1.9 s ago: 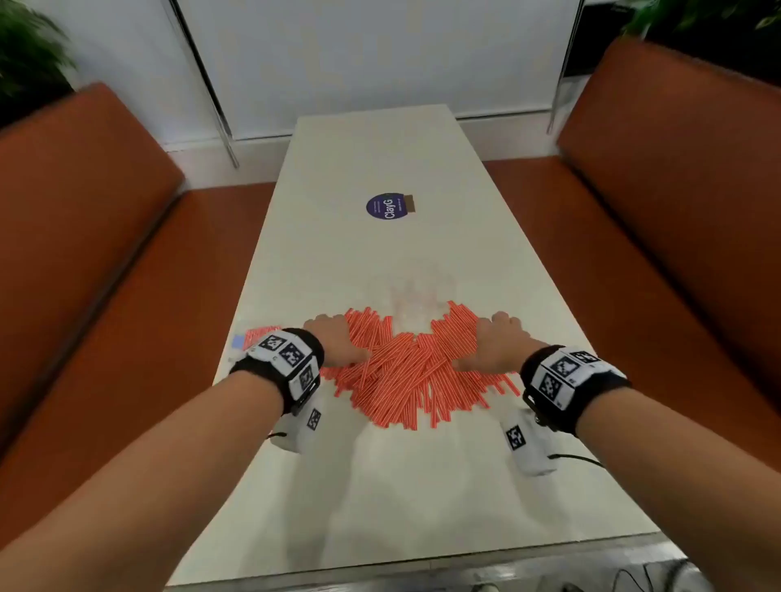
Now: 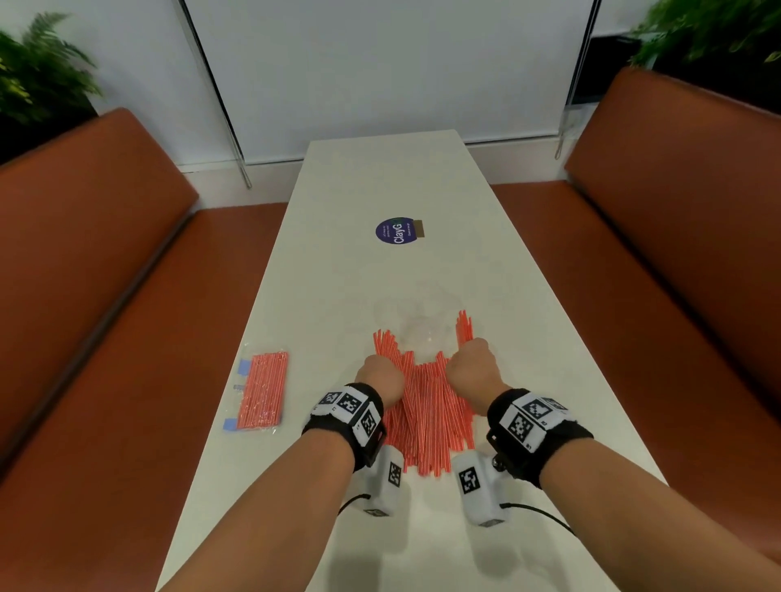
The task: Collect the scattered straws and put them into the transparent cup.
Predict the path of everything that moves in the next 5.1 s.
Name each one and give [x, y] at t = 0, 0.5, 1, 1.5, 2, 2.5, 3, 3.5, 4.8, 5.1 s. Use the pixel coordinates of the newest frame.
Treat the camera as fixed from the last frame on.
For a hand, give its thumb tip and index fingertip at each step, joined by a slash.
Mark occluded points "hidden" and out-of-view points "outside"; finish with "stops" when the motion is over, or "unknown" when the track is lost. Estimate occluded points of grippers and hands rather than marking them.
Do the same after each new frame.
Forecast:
bunch of red straws: hidden [470, 210] [424, 280] [427, 301] [427, 301] [427, 301] hidden hidden hidden hidden
bunch of red straws: [387, 363] [369, 353] [357, 337] [372, 330] [398, 330] [408, 345] [427, 331] [425, 319] [428, 294] hidden
left hand: [390, 376]/[387, 379] [373, 360]/[384, 360] [361, 337]/[366, 332] [377, 329]/[381, 320] [411, 331]/[417, 322] [421, 356]/[431, 339] [448, 353]/[448, 347] [436, 351]/[449, 331] [455, 282]/[425, 227] [445, 330]/[424, 242]

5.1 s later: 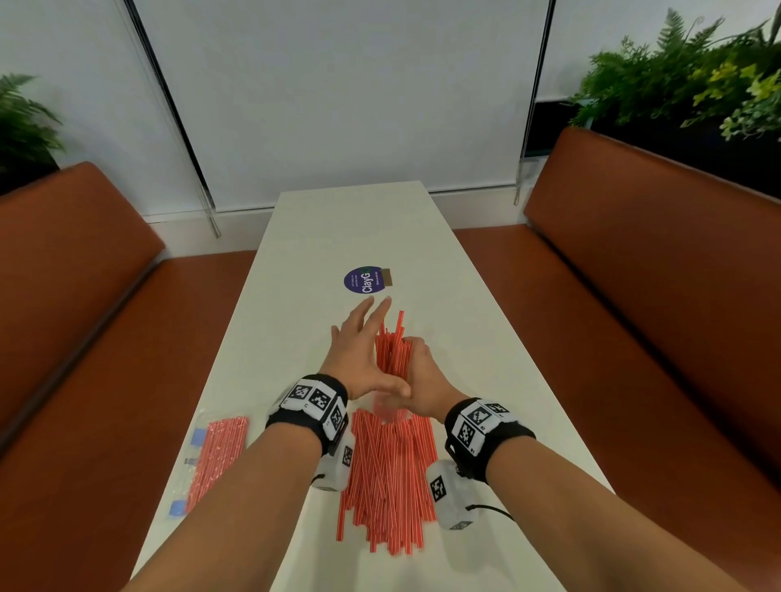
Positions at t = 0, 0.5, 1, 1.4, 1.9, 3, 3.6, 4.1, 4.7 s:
bunch of red straws: hidden hidden hidden hidden hidden hidden [437, 419] [408, 298] hidden
bunch of red straws: hidden hidden hidden hidden hidden hidden [352, 440] [342, 421] [330, 410]
left hand: [411, 389]/[387, 298] [408, 365]/[416, 327] [382, 340]/[386, 310] [359, 359]/[356, 316] [358, 348]/[349, 338] [380, 456]/[378, 454] [364, 433]/[366, 433] [347, 418]/[349, 406] [334, 400]/[335, 388]
right hand: [379, 400]/[403, 346] [379, 399]/[398, 345] [379, 396]/[411, 325] [381, 395]/[396, 311] [375, 403]/[381, 313] [404, 457]/[408, 445] [429, 414]/[427, 411] [402, 288]/[403, 287] [386, 326]/[379, 312]

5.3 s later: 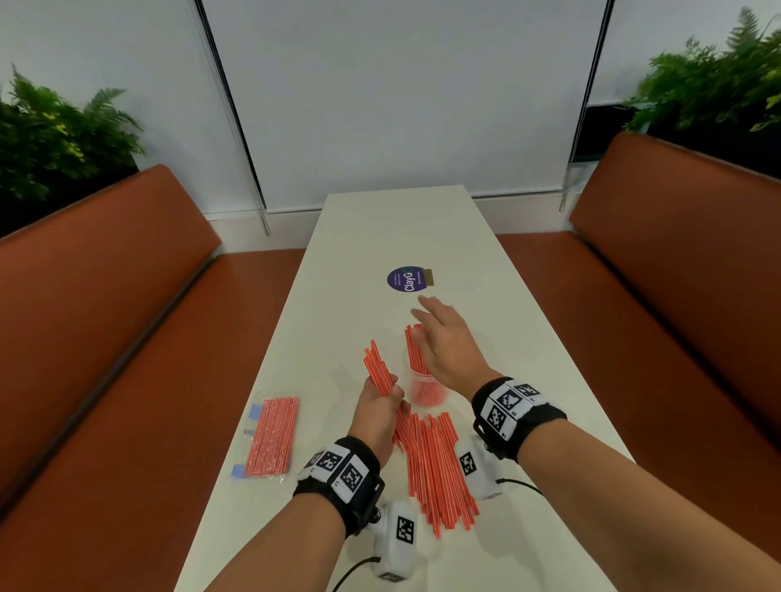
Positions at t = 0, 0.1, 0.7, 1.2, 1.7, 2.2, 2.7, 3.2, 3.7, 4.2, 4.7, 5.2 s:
bunch of red straws: [388, 391] [398, 391] [407, 356] [430, 358] [415, 314] hidden hidden hidden hidden hidden hidden hidden
bunch of red straws: [438, 472] [438, 472] [438, 472] [438, 472] [438, 472] [438, 472] [438, 472] [438, 472] [439, 468] [438, 471] [437, 458] [444, 366]
left hand: [396, 390]/[400, 376] [411, 392]/[417, 371] [410, 345]/[419, 338] [451, 353]/[441, 326] [418, 313]/[428, 304] [432, 343]/[433, 327] [432, 323]/[415, 286] [423, 332]/[419, 305] [426, 456]/[428, 461] [427, 441]/[431, 440] [422, 442]/[434, 439] [396, 374]/[400, 358]
right hand: [415, 329]/[414, 315] [391, 337]/[388, 312] [423, 435]/[412, 398] [435, 408]/[419, 380] [435, 380]/[446, 357] [411, 380]/[445, 322] [419, 393]/[439, 324] [414, 393]/[455, 310] [436, 478]/[448, 453] [426, 458]/[433, 457] [406, 459]/[422, 428] [430, 355]/[432, 352]

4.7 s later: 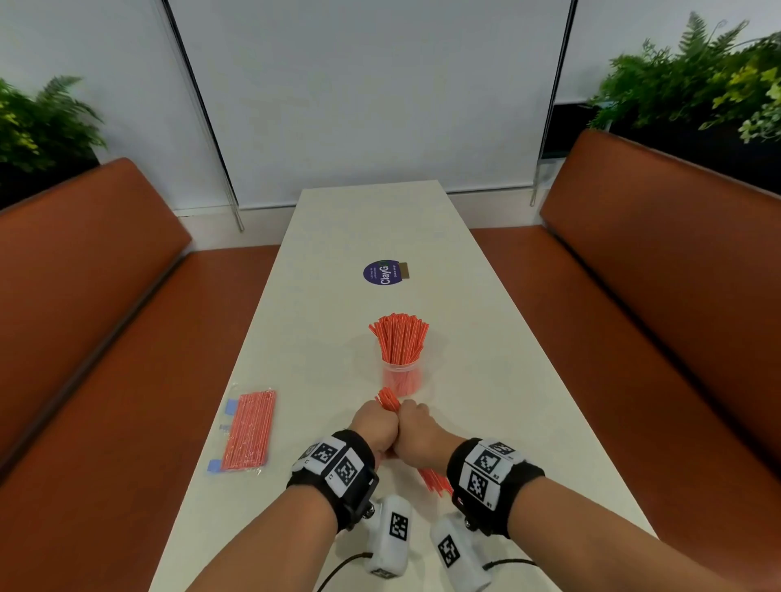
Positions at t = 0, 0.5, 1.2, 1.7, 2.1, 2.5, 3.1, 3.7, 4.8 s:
bunch of red straws: [412, 442] [418, 352] [415, 312] hidden hidden hidden hidden hidden hidden
small bunch of red straws: hidden [416, 446] [416, 446] [416, 446] [416, 446] [416, 446] [416, 446] [419, 448] [416, 298]
left hand: [398, 427]/[410, 424] [372, 363]/[375, 347] [438, 359]/[398, 336] [437, 362]/[400, 332] [424, 384]/[405, 344] [419, 378]/[412, 354] [423, 380]/[399, 344] [393, 422]/[363, 367] [435, 380]/[394, 336]
right hand: [383, 445]/[399, 414] [404, 342]/[406, 340] [405, 305]/[421, 281] [413, 298]/[406, 292] [378, 331]/[377, 316] [396, 343]/[417, 309] [395, 335]/[412, 299] [414, 445]/[421, 436] [415, 308]/[404, 307]

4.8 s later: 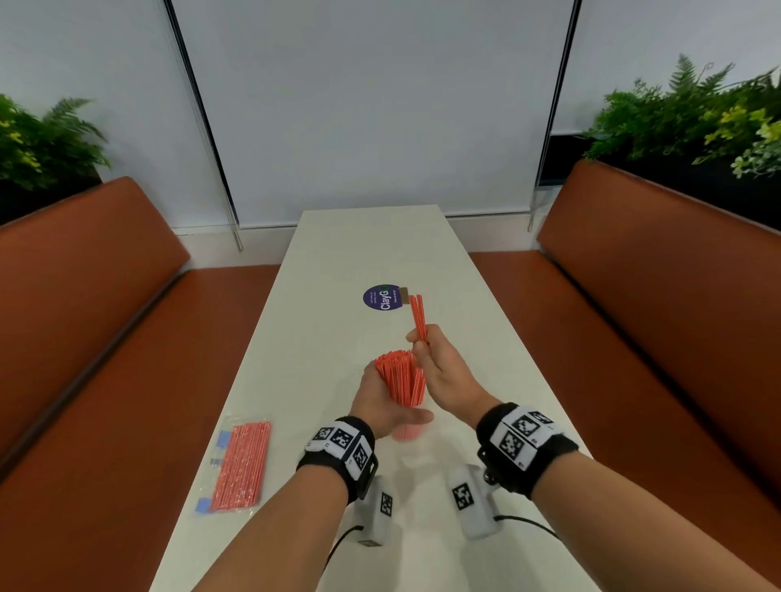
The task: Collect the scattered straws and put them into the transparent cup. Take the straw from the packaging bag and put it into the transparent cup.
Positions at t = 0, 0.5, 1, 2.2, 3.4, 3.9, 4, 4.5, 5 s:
clear plastic straw bag: [239, 465] [239, 465] [239, 465] [255, 467] [379, 448] [402, 456] [398, 454] [399, 451] [401, 442]
bundle of red striped straws: [243, 465] [243, 465] [243, 465] [259, 466] [379, 445] [398, 435] [395, 431] [400, 417] [408, 427]
left hand: [438, 416]/[395, 367] [434, 409]/[399, 373] [425, 421]/[417, 386] [250, 467]/[225, 459] [404, 422]/[399, 419] [431, 434]/[433, 430] [426, 429]/[428, 432] [416, 441]/[419, 455] [421, 450]/[413, 449]
right hand: [419, 340]/[407, 339] [412, 352]/[423, 323] [380, 370]/[380, 348] [297, 475]/[287, 470] [354, 504]/[363, 477] [388, 524]/[374, 496] [387, 528]/[381, 499] [379, 407]/[400, 376] [395, 381]/[423, 414]

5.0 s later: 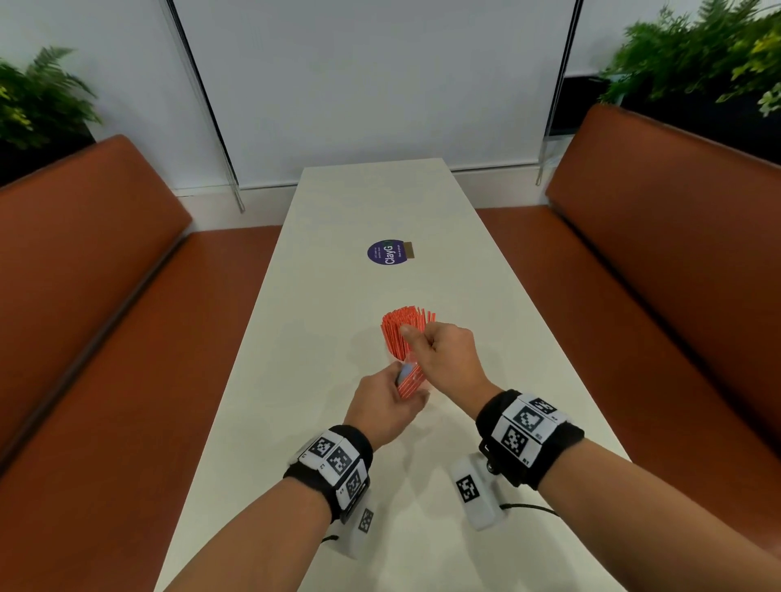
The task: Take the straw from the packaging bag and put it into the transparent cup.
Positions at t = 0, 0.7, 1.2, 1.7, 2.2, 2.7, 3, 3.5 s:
clear plastic straw bag: [408, 381] [411, 391] [401, 437] [409, 422] [409, 422] [409, 422] [409, 422] [406, 453]
bundle of red striped straws: [414, 366] [448, 345] [449, 298] [419, 329] hidden hidden hidden hidden
left hand: [426, 388]/[419, 388] [431, 413]/[422, 386] [440, 409]/[395, 384] [434, 367]/[400, 328] [435, 368]/[410, 335] [429, 367]/[422, 342] [403, 379]/[378, 357] [384, 451]/[374, 429]
right hand: [401, 324]/[428, 354] [445, 303]/[432, 328] [446, 265]/[455, 249] [405, 310]/[414, 296] [397, 316]/[400, 290] [387, 327]/[384, 304] [420, 333]/[419, 325] [412, 428]/[413, 412]

